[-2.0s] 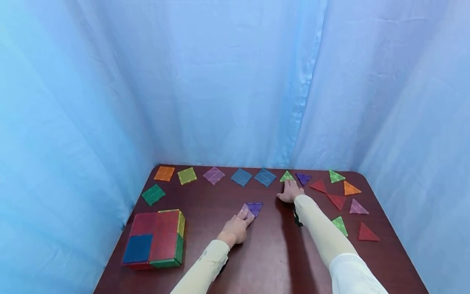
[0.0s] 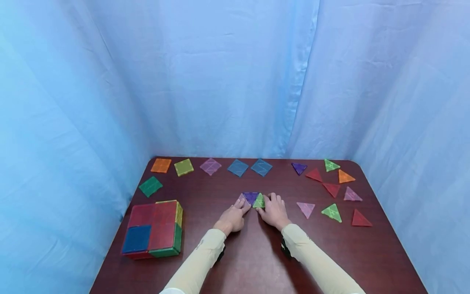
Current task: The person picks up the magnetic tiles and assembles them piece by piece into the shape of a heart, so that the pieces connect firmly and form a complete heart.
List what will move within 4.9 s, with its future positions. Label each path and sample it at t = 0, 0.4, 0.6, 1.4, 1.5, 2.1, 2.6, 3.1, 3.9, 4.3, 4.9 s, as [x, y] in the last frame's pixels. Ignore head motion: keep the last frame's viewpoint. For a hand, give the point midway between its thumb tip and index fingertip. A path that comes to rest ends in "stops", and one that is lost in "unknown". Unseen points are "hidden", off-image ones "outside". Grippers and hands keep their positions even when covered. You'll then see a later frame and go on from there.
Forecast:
pink triangle tile: hidden [242, 201] [242, 201] [242, 203] [242, 202] [239, 193] [237, 183] stops
dark purple triangle tile: [250, 197] [250, 197] [250, 197] [249, 198] [248, 198] [247, 190] [245, 181] stops
light green triangle tile: [259, 202] [259, 202] [259, 202] [258, 202] [258, 201] [255, 193] [253, 184] stops
pink triangle tile: [306, 208] [306, 208] [306, 208] [306, 208] [306, 208] [306, 208] [306, 208] [306, 208] [306, 208] [303, 209] [257, 209]
right hand: [263, 201] [264, 201] [264, 201] [263, 201] [263, 201] [261, 190] [258, 181] [259, 182] [288, 192] [303, 207] [264, 206]

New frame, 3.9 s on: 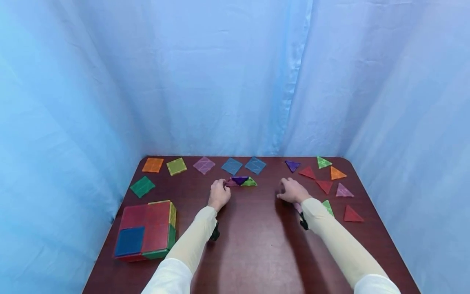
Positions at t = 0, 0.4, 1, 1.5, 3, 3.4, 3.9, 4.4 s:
pink triangle tile: [297, 207] [297, 207] [252, 207] [235, 208] stops
light green triangle tile: [328, 207] [328, 207] [328, 207] [328, 207] hidden hidden [278, 202] [247, 200]
left hand: [231, 183] [231, 184] [238, 200] [238, 207] [236, 207] [236, 207] [234, 211] [234, 211]
right hand: [282, 190] [297, 204] [259, 205] [242, 204] [318, 206] [320, 212] [281, 206] [250, 206]

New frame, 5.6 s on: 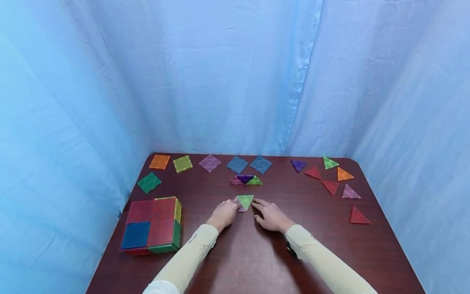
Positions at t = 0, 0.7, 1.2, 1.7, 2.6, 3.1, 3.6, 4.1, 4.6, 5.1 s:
pink triangle tile: [238, 206] [238, 206] [238, 205] [238, 205] [237, 206] [237, 206] [236, 206] [236, 195] [235, 192] [235, 191]
light green triangle tile: [245, 201] [245, 201] [245, 201] [245, 201] [245, 201] [245, 201] [245, 200] [245, 191] stops
red triangle tile: [331, 187] [330, 186] [308, 192] [270, 199] [255, 205] [255, 205] [255, 206] [254, 195] [254, 192] [253, 190]
left hand: [242, 208] [244, 209] [243, 209] [244, 209] [244, 208] [239, 204] [239, 205] [239, 191] [235, 189] [234, 190]
right hand: [257, 208] [326, 191] [308, 200] [274, 205] [260, 203] [260, 204] [260, 204] [260, 191] [260, 189] [259, 187]

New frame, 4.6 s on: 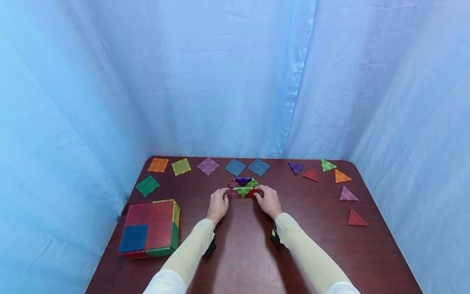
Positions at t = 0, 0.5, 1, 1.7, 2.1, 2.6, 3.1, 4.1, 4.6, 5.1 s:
red triangle tile: [311, 175] [311, 175] [311, 175] [310, 174] [302, 183] [269, 208] [244, 214] [238, 214] stops
left hand: [233, 191] [232, 192] [232, 192] [232, 193] [232, 195] [236, 206] [247, 213] [236, 218] stops
right hand: [258, 191] [257, 189] [268, 185] [314, 181] [307, 189] [278, 211] [254, 217] [280, 189] [296, 176] [294, 177]

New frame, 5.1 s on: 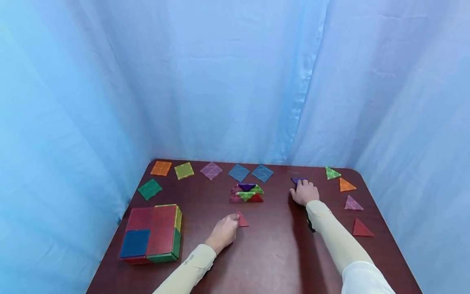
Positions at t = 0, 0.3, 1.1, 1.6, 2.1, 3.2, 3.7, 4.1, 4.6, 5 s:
dark purple triangle tile: [298, 181] [298, 189] [255, 218] [248, 214] stops
pink triangle tile: [352, 204] [352, 204] [352, 204] [352, 204] [352, 204] [351, 203] [336, 203] [312, 202] [277, 211] [258, 218]
right hand: [299, 184] [299, 194] [260, 223] [250, 221] [250, 221] [348, 204] [335, 209] [314, 207] [282, 216] [265, 223]

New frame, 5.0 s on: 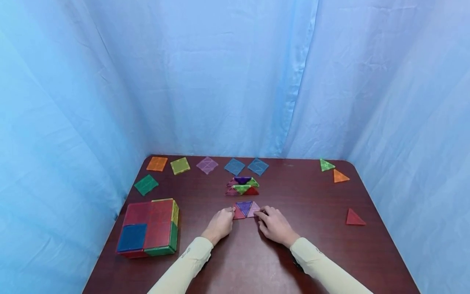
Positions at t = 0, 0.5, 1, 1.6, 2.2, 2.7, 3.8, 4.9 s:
red triangle tile: [238, 214] [238, 214] [236, 213] [235, 213] [233, 208] [232, 202] stops
dark purple triangle tile: [245, 207] [245, 207] [244, 208] [244, 208] [243, 204] [241, 199] stops
pink triangle tile: [254, 211] [254, 210] [254, 211] [253, 212] [252, 207] [251, 202] stops
left hand: [237, 215] [238, 216] [237, 213] [237, 213] [232, 205] [230, 200] stops
right hand: [261, 215] [259, 210] [259, 210] [260, 211] [258, 203] [257, 199] [258, 198] [353, 219]

